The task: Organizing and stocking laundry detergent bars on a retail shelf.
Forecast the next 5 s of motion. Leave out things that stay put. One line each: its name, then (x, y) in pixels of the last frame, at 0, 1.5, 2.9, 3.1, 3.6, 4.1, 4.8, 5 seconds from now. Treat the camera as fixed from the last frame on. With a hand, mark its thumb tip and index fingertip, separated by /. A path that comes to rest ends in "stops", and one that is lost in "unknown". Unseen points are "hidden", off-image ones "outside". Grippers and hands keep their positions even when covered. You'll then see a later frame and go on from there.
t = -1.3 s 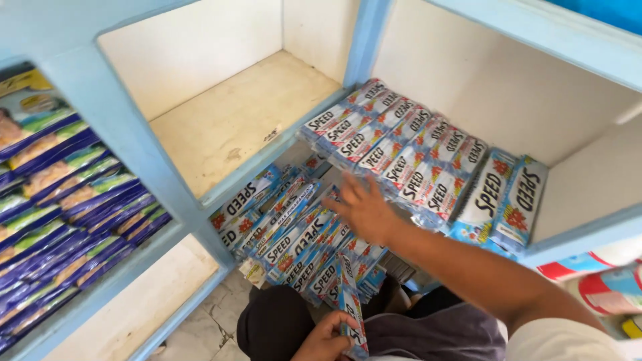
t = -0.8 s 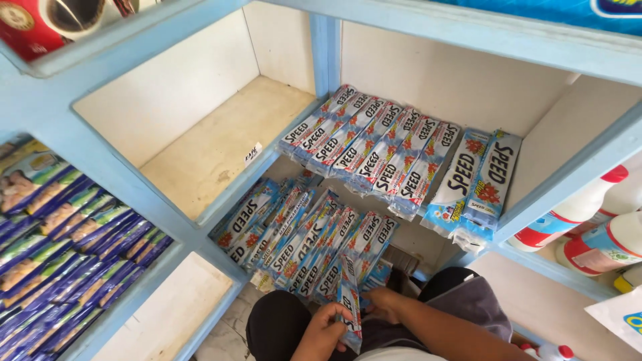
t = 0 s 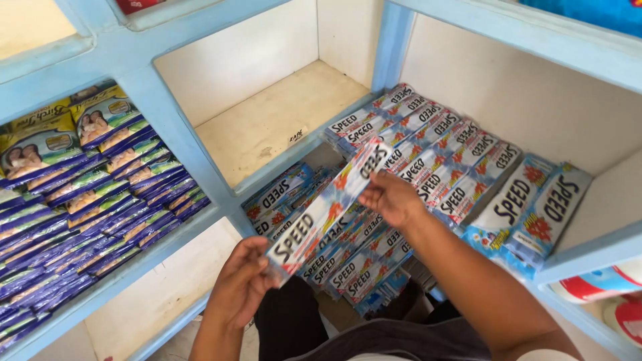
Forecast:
narrow Speed detergent bar with red label: (329, 209) (360, 124) (357, 119) stops
left hand: (263, 259)/(265, 243) (320, 143)/(322, 135) (254, 137)/(256, 130) (255, 137)/(257, 130) (266, 141)/(257, 131) (267, 148)/(265, 137) (287, 153)/(290, 144) (295, 163)/(298, 154)
right hand: (373, 174)/(364, 176) (390, 110)/(395, 101) (346, 227)/(348, 223) (331, 231)/(329, 220) (301, 244)/(294, 233) (313, 253)/(302, 244) (299, 257)/(284, 250) (295, 267)/(288, 249)

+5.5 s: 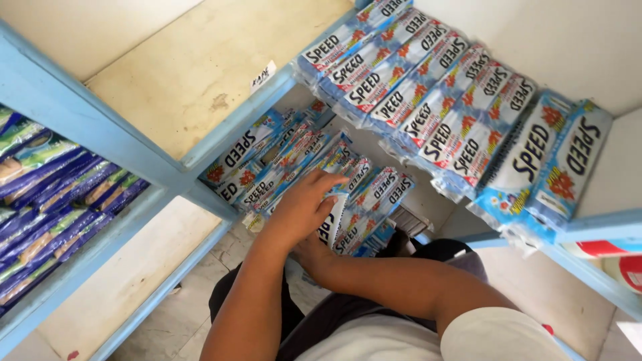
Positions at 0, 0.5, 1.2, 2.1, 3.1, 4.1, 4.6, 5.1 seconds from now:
wide Speed Blue detergent bar: (332, 221) (335, 225) (356, 227) (474, 156) (524, 136) (524, 143) stops
wide Speed Blue detergent bar: hidden hidden hidden (302, 188) (302, 188) (302, 188) (302, 188) (314, 171)
left hand: (335, 197)/(345, 179) (342, 217)/(349, 199) (364, 224)/(369, 207) (408, 224)/(415, 182) (493, 188)/(491, 170) (359, 128)/(363, 114) (270, 147)/(272, 137) (296, 157)/(298, 147)
right hand: (307, 264)/(288, 247) (326, 270)/(316, 258) (362, 246)/(371, 218) (525, 118)/(521, 113) (549, 82)/(557, 79) (539, 68)/(540, 57) (331, 189)/(330, 181) (302, 167)/(291, 167)

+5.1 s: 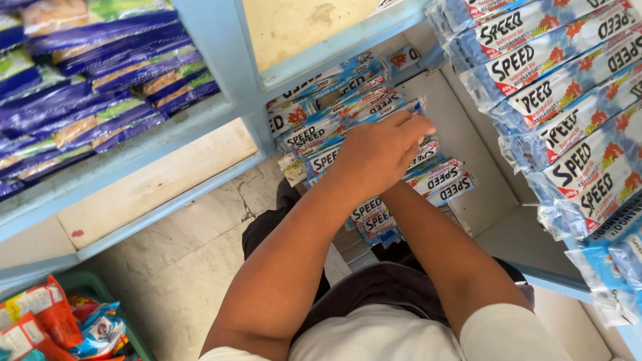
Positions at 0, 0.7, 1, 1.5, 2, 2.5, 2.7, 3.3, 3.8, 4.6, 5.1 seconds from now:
wide Speed Blue detergent bar: (394, 153) (407, 134) (406, 135) (417, 217) (481, 251) (523, 305) (499, 308) (566, 335) (637, 320) outside outside
left hand: (417, 142)/(427, 131) (391, 156)/(398, 147) (384, 152)/(392, 141) (382, 208)/(396, 197) (436, 268)/(449, 259) (450, 302)/(465, 294) (448, 302)/(461, 295) (508, 321)/(514, 310) (600, 290)/(605, 262) outside outside
right hand: (382, 143)/(369, 139) (355, 165)/(352, 145) (370, 171)/(361, 159) (418, 221)/(414, 205) (588, 307)/(632, 306) outside (600, 286)/(615, 271) outside outside (549, 341)/(560, 332) (549, 345)/(558, 336)

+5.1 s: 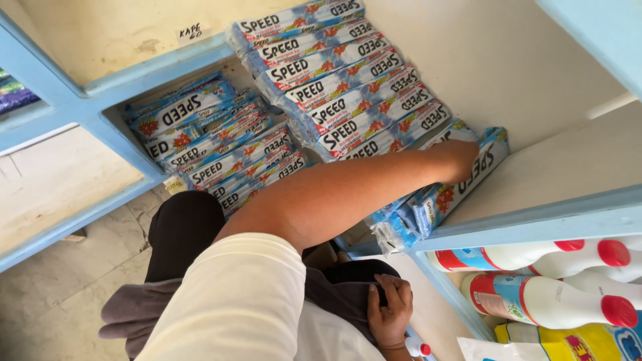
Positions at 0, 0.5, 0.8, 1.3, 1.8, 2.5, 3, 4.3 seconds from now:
wide Speed Blue detergent bar: (467, 180) (435, 190) stops
narrow Speed detergent bar with red label: hidden hidden (280, 197) (280, 197) (280, 197) (279, 201) (208, 163) (312, 59)
left hand: (460, 168)/(469, 161) (440, 153)/(455, 147) (321, 120)/(331, 110) (250, 133)/(259, 129) (163, 118)/(171, 106) (162, 136)/(167, 123) (166, 151)/(175, 137) (252, 89)/(247, 68)
right hand: (374, 287)/(377, 276) (379, 285)/(380, 277) (372, 284)/(374, 276) (296, 213)/(293, 208) (303, 195)/(303, 199) (300, 196)/(300, 195) (235, 167)/(238, 161) (356, 60)/(353, 66)

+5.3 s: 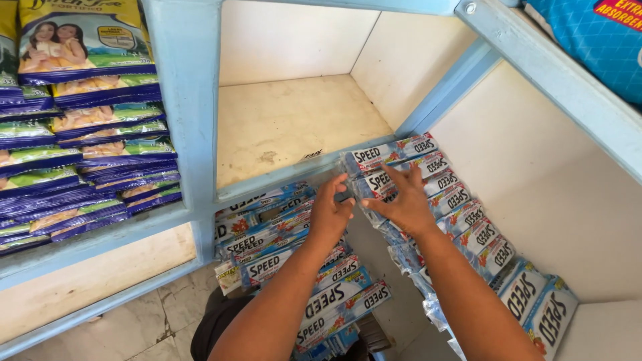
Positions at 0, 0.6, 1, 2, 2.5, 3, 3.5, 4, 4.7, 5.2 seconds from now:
narrow Speed detergent bar with red label: (344, 314) (344, 314) (350, 310) (348, 317) (350, 306) (342, 284) (416, 203) (411, 190) (406, 187) (418, 189)
left hand: (352, 201)/(346, 175) (327, 193)/(329, 181) (321, 199)/(322, 186) (360, 244)/(366, 237) (351, 250)/(358, 242) (333, 236)/(339, 225) (348, 221)/(361, 210) (364, 210)/(368, 195) (361, 207)/(364, 190) (347, 202)/(352, 186)
right hand: (365, 203)/(385, 167) (358, 192)/(371, 166) (362, 293)/(360, 293) (361, 303)/(360, 305) (357, 299)/(358, 301) (357, 283)/(365, 280) (451, 195)/(450, 190) (437, 189)/(434, 191) (430, 188)/(434, 184) (373, 208)/(390, 160)

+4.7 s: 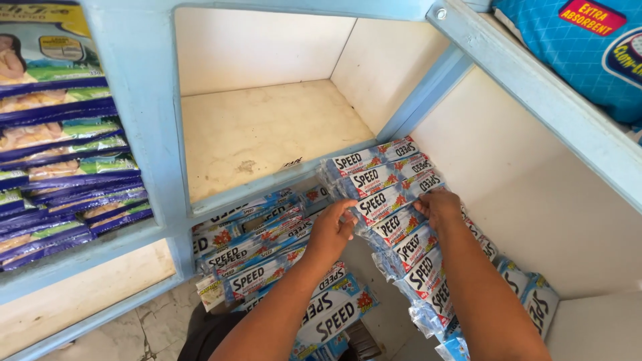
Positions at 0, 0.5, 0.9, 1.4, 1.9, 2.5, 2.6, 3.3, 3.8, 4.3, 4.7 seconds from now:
narrow Speed detergent bar with red label: (399, 195) (412, 197) (408, 189) stops
wide Speed Blue detergent bar: (336, 319) (336, 319) (336, 319) (343, 314) (343, 310) (342, 286) (363, 274) (482, 284) (510, 295) (527, 295) (526, 292)
left hand: (356, 221)/(358, 202) (340, 215)/(346, 199) (323, 210)/(325, 197) (336, 217)/(339, 207) (346, 236)/(353, 229) (340, 240)/(347, 230) (342, 248)/(347, 236) (424, 307)/(442, 287) (491, 313)/(511, 296) (497, 317)/(522, 304) (496, 310)/(512, 308)
right hand: (423, 195)/(428, 191) (368, 220)/(384, 170) (369, 219)/(386, 181) (338, 306)/(337, 304) (333, 295)/(332, 299) (347, 296)/(349, 294) (369, 288)/(369, 280) (511, 280)/(506, 274) (532, 294)/(542, 280) (511, 352)/(525, 325) (501, 352)/(510, 333)

